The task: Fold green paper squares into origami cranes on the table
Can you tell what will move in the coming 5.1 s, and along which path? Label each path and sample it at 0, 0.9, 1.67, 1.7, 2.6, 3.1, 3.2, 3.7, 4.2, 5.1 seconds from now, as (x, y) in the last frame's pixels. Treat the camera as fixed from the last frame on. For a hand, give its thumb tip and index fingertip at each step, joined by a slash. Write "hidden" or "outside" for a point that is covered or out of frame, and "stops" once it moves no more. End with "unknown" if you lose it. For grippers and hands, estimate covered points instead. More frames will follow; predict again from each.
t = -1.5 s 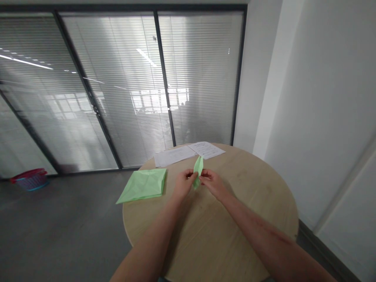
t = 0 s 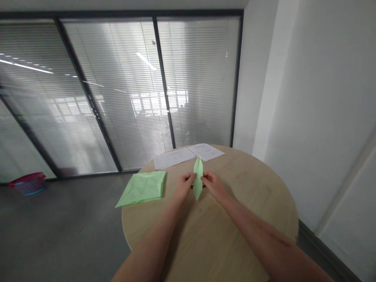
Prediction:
green origami paper: (198, 178) (200, 184) (202, 189) (202, 189) (199, 182) (200, 178) (200, 179) (199, 177) (201, 180) (199, 176)
left hand: (197, 174)/(199, 178) (200, 178)/(201, 180) (203, 184)/(203, 185) (203, 184)/(203, 185) (197, 176)/(192, 176) (197, 177)/(199, 175) (198, 178)/(199, 175) (198, 178)/(200, 175) (198, 177)/(199, 181) (197, 177)/(199, 176)
right hand: (200, 178)/(200, 178) (199, 179)/(198, 180) (207, 172)/(206, 174) (207, 171)/(207, 173) (201, 179)/(205, 177) (204, 176)/(202, 175) (204, 176)/(202, 175) (204, 178)/(202, 175) (202, 176)/(201, 177) (200, 178)/(201, 178)

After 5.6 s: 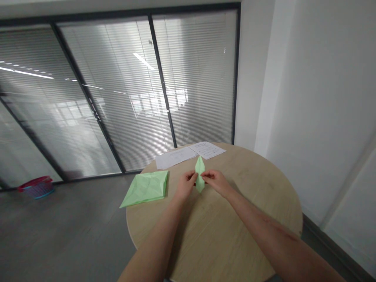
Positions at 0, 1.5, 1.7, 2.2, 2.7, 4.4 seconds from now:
left hand: (199, 174)/(200, 174) (199, 174)/(198, 174) (199, 176)/(197, 168) (200, 175)/(201, 178) (202, 178)/(201, 183) (203, 177)/(204, 176)

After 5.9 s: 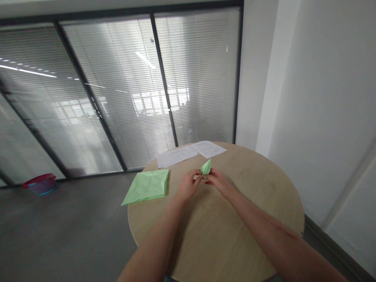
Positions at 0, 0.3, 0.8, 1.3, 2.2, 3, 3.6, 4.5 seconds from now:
green origami paper: (206, 168) (204, 169) (203, 168) (203, 170) (202, 173) (202, 176) (201, 170) (202, 172)
left hand: (201, 177)/(204, 176) (200, 175)/(199, 171) (202, 175)/(201, 171) (201, 175)/(201, 170) (200, 174)/(204, 177) (200, 176)/(197, 168) (200, 174)/(203, 174) (200, 174)/(198, 164)

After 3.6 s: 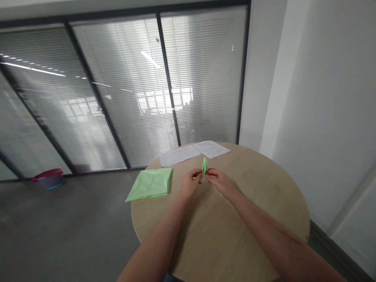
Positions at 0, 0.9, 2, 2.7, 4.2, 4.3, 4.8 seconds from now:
green origami paper: (204, 170) (204, 172) (203, 174) (206, 175) (205, 184) (205, 186) (208, 185)
left hand: (202, 174)/(205, 173) (203, 173)/(201, 163) (205, 175)/(201, 173) (204, 174)/(204, 178) (200, 171)/(201, 176) (196, 169)/(197, 172) (197, 172)/(198, 171)

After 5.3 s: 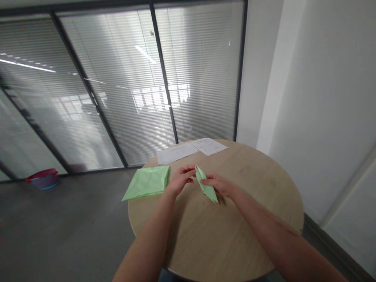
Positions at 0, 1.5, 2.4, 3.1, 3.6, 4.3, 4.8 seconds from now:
green origami paper: (206, 185) (207, 184) (206, 184) (204, 181) (202, 181) (202, 182) (199, 180)

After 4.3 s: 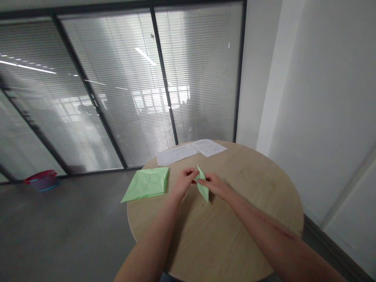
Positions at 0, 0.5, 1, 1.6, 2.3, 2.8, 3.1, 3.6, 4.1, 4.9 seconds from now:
green origami paper: (202, 183) (199, 182) (200, 176) (201, 175) (200, 178) (202, 176) (200, 178) (200, 175) (200, 175) (208, 178)
right hand: (197, 180)/(198, 184) (198, 182)/(197, 186) (201, 176)/(199, 180) (202, 174)/(203, 179) (203, 173)/(202, 173) (205, 172)/(204, 171) (203, 174)/(203, 172) (204, 173)/(204, 173) (207, 172)/(204, 172) (207, 171)/(207, 172)

